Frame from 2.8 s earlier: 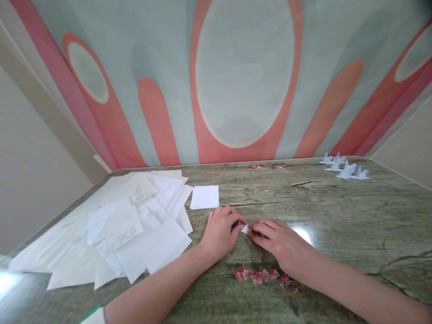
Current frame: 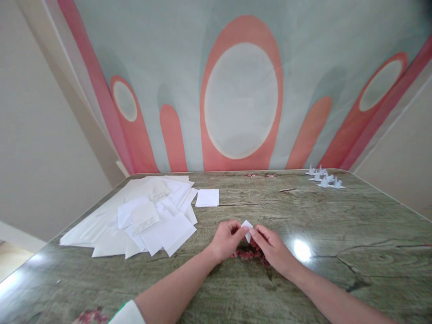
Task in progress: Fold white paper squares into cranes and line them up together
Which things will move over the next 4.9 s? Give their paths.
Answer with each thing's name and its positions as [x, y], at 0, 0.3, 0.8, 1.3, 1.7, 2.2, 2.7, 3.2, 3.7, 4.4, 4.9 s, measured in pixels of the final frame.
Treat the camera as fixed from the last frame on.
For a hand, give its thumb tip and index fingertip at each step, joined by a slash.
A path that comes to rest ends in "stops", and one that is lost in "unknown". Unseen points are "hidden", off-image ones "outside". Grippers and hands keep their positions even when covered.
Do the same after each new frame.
left hand: [249, 228]/[244, 238] [249, 228]/[244, 240] [254, 237]/[251, 242] [249, 227]/[249, 238] [250, 229]/[249, 237] [251, 232]/[248, 240] [254, 236]/[250, 243] [254, 237]/[249, 245] [252, 238]/[247, 245] [254, 235]/[248, 243] [249, 228]/[248, 234]
right hand: [251, 231]/[253, 244] [252, 232]/[255, 243] [253, 229]/[253, 237] [254, 228]/[253, 227] [253, 230]/[253, 233] [254, 229]/[254, 233] [255, 228]/[255, 231] [255, 228]/[256, 230] [251, 231]/[251, 234] [258, 222]/[253, 231] [253, 227]/[253, 237]

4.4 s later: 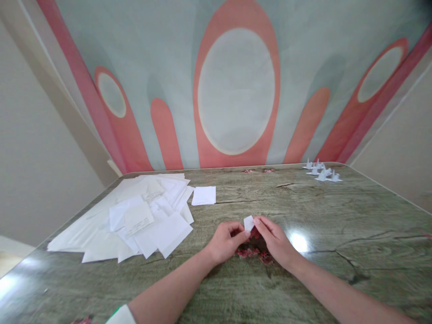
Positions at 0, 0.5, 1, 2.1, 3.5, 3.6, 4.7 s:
left hand: [252, 234]/[246, 242] [247, 226]/[246, 233] [246, 225]/[243, 231] stops
right hand: [256, 220]/[251, 229] [251, 225]/[251, 236] [251, 229]/[250, 229] stops

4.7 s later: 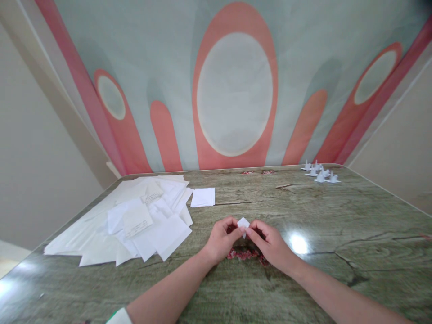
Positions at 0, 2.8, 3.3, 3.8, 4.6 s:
left hand: [247, 229]/[242, 232] [256, 241]/[262, 229] [243, 216]/[242, 220] [242, 220]/[241, 224] [242, 220]/[241, 225]

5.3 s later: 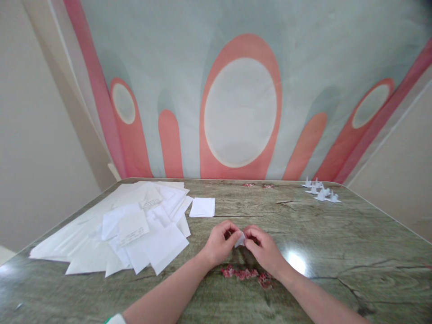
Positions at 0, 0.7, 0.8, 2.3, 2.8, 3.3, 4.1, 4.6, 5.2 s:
folded white origami paper: [241, 239] [242, 241] [241, 241] [248, 233] [241, 230] [238, 239] stops
right hand: [247, 240]/[245, 245] [245, 235]/[243, 235] [245, 237]/[244, 235] [247, 238]/[247, 232] [246, 240]/[243, 227] [244, 244]/[238, 234] [246, 248]/[240, 244] [246, 243]/[240, 241] [245, 242]/[241, 239]

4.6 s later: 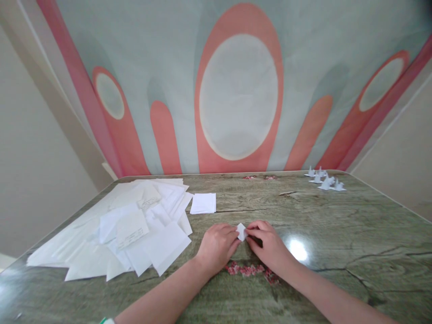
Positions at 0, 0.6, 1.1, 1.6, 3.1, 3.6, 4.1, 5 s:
right hand: [250, 238]/[243, 236] [249, 236]/[245, 234] [248, 236]/[244, 234] [249, 234]/[245, 234] [250, 233]/[245, 230] [251, 234]/[246, 231] [251, 234]/[246, 232] [253, 231]/[252, 230]

